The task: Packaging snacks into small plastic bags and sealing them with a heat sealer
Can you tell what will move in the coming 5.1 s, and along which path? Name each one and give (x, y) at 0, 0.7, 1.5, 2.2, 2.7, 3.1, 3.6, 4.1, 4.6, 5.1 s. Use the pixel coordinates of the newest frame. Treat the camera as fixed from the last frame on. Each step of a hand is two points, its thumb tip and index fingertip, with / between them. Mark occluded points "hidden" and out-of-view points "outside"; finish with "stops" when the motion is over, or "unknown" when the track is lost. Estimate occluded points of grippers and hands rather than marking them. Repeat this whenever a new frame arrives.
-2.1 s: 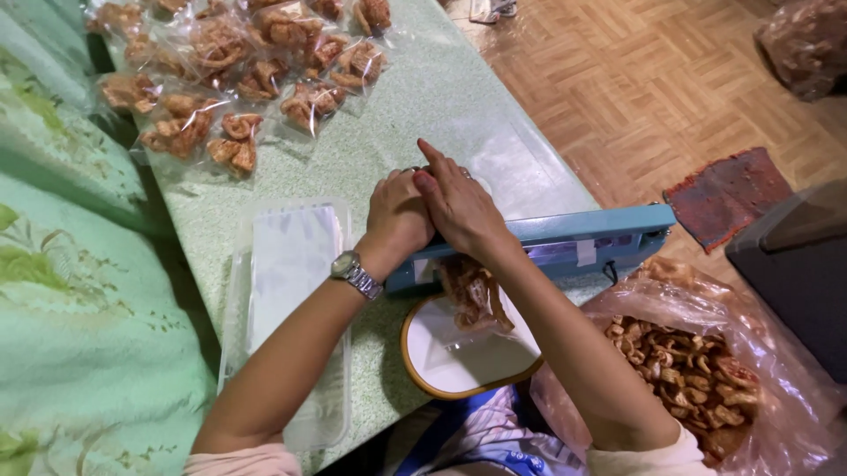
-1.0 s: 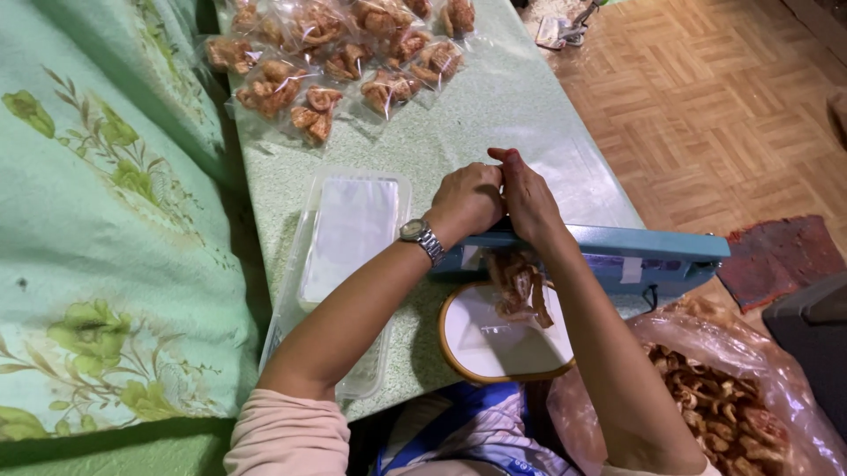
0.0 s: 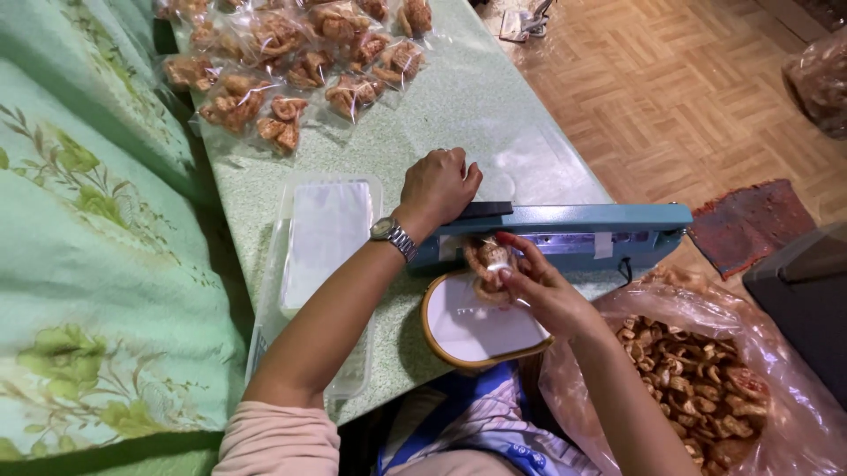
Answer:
teal heat sealer arm with black handle: (556, 217) (565, 192) stops
small clear snack bag: (494, 268) (491, 316) hidden hidden hidden hidden hidden hidden hidden hidden
small clear snack bag: hidden hidden (334, 272) (571, 356) (586, 397) (587, 393) (611, 394) (636, 398) (642, 380) (660, 378)
metal scoop: hidden hidden (642, 407) (642, 407) (652, 396) (649, 390) (643, 380) (639, 390) (649, 394) (638, 393)
left hand: (475, 169)/(457, 181) (476, 153)/(465, 109) (328, 309)/(325, 308) (555, 370)/(559, 361) (593, 389)/(597, 384) (596, 385)/(599, 382) (616, 388)/(619, 385) (636, 388)/(645, 385) (644, 379)/(652, 374) (664, 373)/(675, 368)
right hand: (504, 272)/(503, 234) (511, 345)/(496, 301) (359, 305)/(366, 289) (581, 359)/(598, 353) (671, 432)/(671, 437) (658, 405)/(652, 420) (660, 407)/(660, 387) (664, 400)/(653, 386) (676, 395)/(651, 392) (663, 422)/(658, 401)

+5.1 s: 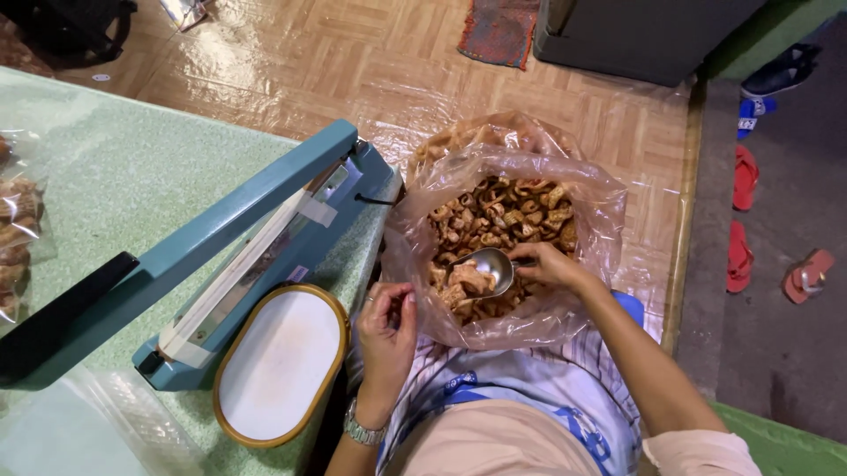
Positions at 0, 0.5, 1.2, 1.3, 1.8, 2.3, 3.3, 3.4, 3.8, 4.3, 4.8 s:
small clear snack bag: (413, 307) (433, 281) (486, 261) (487, 259) (451, 250) (440, 244) (431, 251) (427, 251) (452, 248) (461, 247) (468, 246)
metal scoop: (484, 272) (492, 260) (515, 257) (515, 253) (541, 238) (485, 249) (458, 272) (468, 277) (526, 256) (546, 205) (488, 268)
left hand: (413, 299)/(417, 287) (439, 287)/(443, 267) (477, 254)/(481, 246) (480, 254)/(483, 243) (439, 243)/(437, 236) (414, 237)/(414, 232) (409, 249)/(415, 240) (408, 250)/(414, 234) (440, 250)/(447, 224) (445, 258)/(450, 225) (453, 254)/(463, 224)
right hand: (518, 274)/(505, 261) (536, 273)/(524, 256) (563, 270)/(557, 254) (563, 264)/(562, 257) (591, 234)/(579, 234) (512, 258)/(508, 249) (492, 271)/(482, 259) (501, 271)/(495, 263) (582, 258)/(566, 243) (604, 218)/(586, 192) (526, 278)/(523, 258)

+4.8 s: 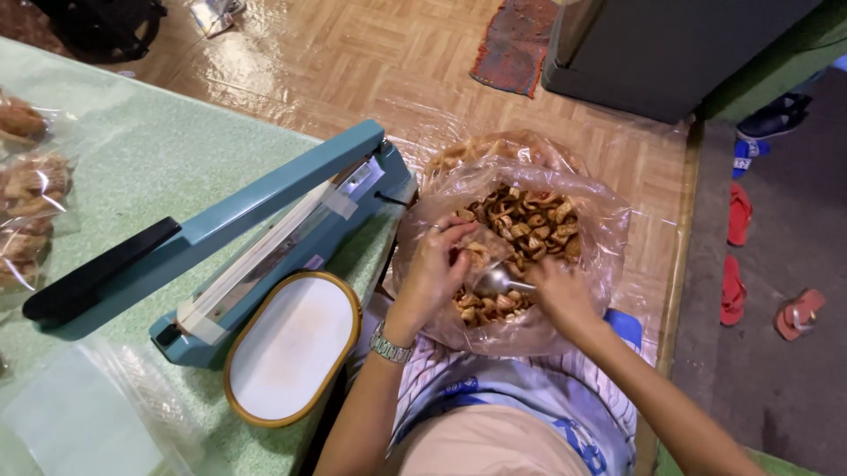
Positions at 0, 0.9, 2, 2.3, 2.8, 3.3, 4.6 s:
small clear snack bag: (482, 251) (496, 258) (482, 262) (490, 256) (491, 251) (426, 228) (280, 312)
left hand: (467, 258)/(479, 230) (522, 328)/(514, 263) (498, 295)/(463, 229) (498, 287)/(460, 224) (493, 314)/(478, 232) (359, 311)/(362, 236) (229, 378)/(194, 323)
right hand: (530, 291)/(530, 271) (517, 237)/(531, 208) (540, 233)/(547, 216) (539, 239)/(534, 218) (520, 279)/(507, 185) (425, 294)/(445, 198) (292, 314)/(238, 298)

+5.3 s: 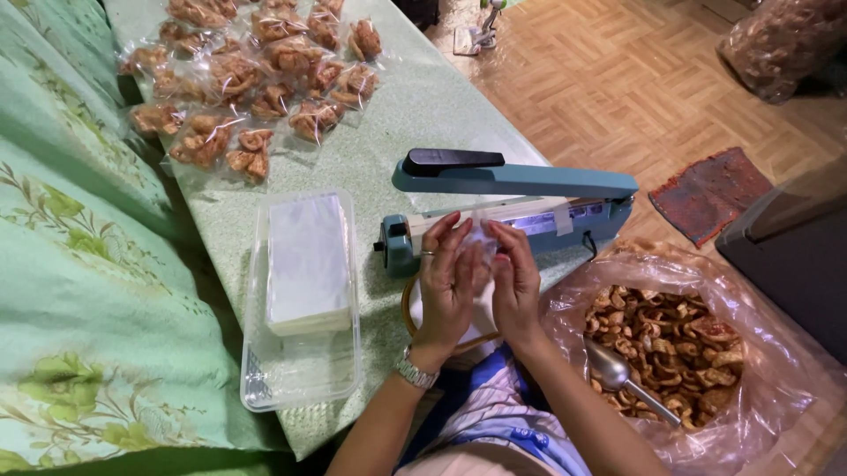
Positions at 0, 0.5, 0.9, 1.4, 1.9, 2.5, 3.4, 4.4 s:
teal heat sealer arm with black handle: (513, 177) (513, 177) (513, 177) (513, 177) (513, 177) (509, 194) (506, 197) (513, 200)
small clear snack bag: (476, 258) (479, 262) (479, 307) (463, 264) stops
left hand: (474, 252)/(476, 219) (476, 234)/(470, 237) (448, 244)/(426, 244) (423, 219)/(413, 219) (426, 218)/(447, 215) (421, 213)/(432, 210) (432, 171)/(418, 193) (436, 173)/(421, 193)
right hand: (499, 252)/(481, 225) (492, 242)/(490, 238) (515, 242)/(521, 247) (473, 218)/(478, 219) (492, 221)/(484, 212) (404, 152)/(420, 120) (484, 220)/(484, 221) (476, 242)/(464, 255)

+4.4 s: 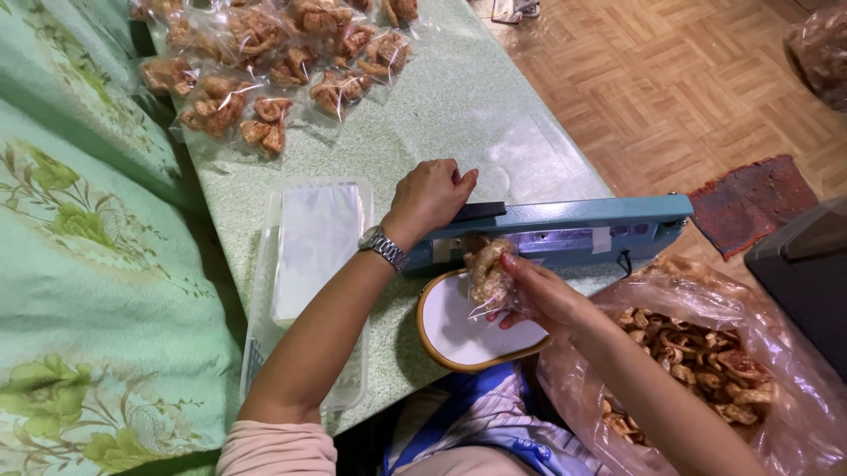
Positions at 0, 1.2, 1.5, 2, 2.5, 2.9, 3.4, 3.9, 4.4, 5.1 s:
teal heat sealer arm with black handle: (556, 214) (556, 191) stops
small clear snack bag: (492, 278) (494, 276) (531, 290) (517, 328) (389, 263) hidden hidden hidden hidden hidden
small clear snack bag: hidden hidden hidden hidden hidden (313, 250) (366, 306) (607, 384) (553, 376) (575, 388)
metal scoop: (620, 388) (620, 388) (620, 388) (620, 388) (620, 388) (620, 388) (620, 388) (620, 388) (611, 362) (624, 383)
left hand: (473, 176)/(453, 195) (545, 90)/(538, 38) (493, 283)/(428, 192) (507, 379)/(488, 309) (320, 332)/(288, 278) (323, 316)/(320, 308) (354, 327)/(362, 308) (587, 411)/(586, 402) (549, 369)/(555, 365) (574, 381)/(578, 378)
right hand: (509, 255)/(491, 264) (491, 305)/(501, 245) (518, 353)/(538, 261) (523, 364)/(552, 312) (428, 239)/(398, 227) (360, 307)/(348, 276) (389, 330)/(379, 319) (641, 410)/(656, 359) (637, 414)/(648, 401) (634, 397)/(640, 414)

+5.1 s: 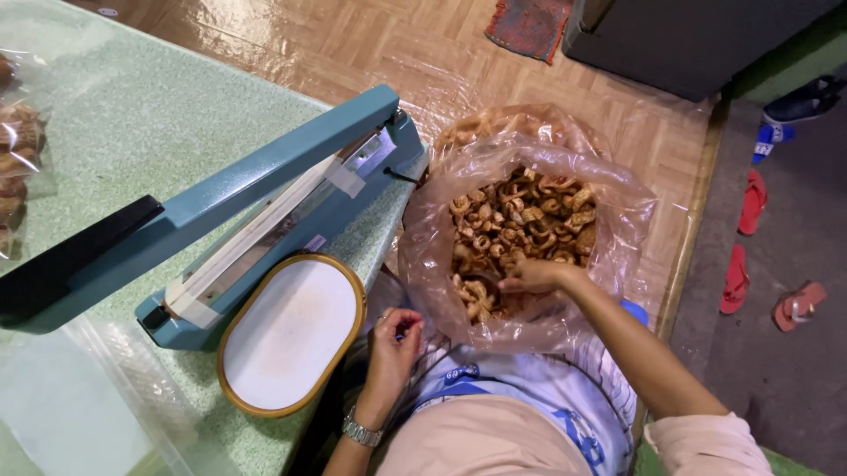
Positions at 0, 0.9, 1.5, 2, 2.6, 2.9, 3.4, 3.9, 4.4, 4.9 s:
small clear snack bag: (423, 335) (440, 326) (458, 283) (494, 261) (512, 258) (498, 251) (500, 247) (498, 274) (503, 262) (396, 271)
metal scoop: (484, 280) (507, 262) (513, 257) (540, 249) (538, 256) (574, 245) (504, 274) stops
left hand: (420, 329)/(422, 323) (441, 316)/(444, 305) (457, 270)/(461, 265) (490, 244)/(494, 237) (510, 250)/(509, 244) (482, 241)/(483, 233) (486, 234)/(486, 230) (468, 293)/(486, 251) (477, 312)/(508, 289) (344, 340)/(364, 230)
right hand: (499, 285)/(516, 291) (547, 269)/(540, 252) (547, 279)/(541, 262) (591, 276)/(586, 253) (585, 255)/(583, 268) (622, 267)/(623, 259) (522, 275)/(527, 234) (494, 234)/(522, 237) (503, 335)/(544, 210) (401, 303)/(457, 218)

